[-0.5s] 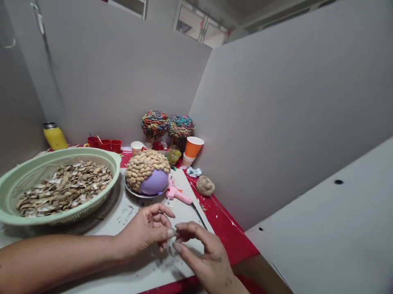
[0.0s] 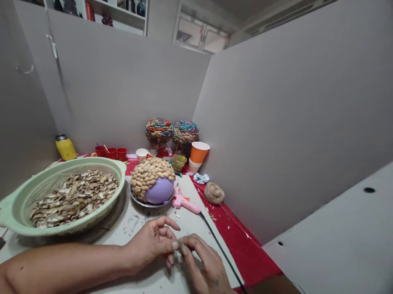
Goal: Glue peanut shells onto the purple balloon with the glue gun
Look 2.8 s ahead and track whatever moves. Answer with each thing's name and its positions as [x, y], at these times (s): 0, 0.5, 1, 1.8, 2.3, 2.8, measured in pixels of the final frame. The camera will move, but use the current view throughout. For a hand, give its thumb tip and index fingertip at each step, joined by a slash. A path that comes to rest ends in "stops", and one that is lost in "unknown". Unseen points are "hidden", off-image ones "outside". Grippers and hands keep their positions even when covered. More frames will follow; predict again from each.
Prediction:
left hand: [182, 246]/[177, 231] [173, 217]/[175, 218] [166, 209]/[174, 212] [168, 217]/[173, 209] [168, 213]/[171, 205] [168, 219]/[172, 209]
right hand: [187, 247]/[179, 254] [187, 217]/[182, 221] [179, 233]/[179, 230] [187, 223]/[184, 227] [190, 223]/[186, 225] [187, 232]/[190, 241]

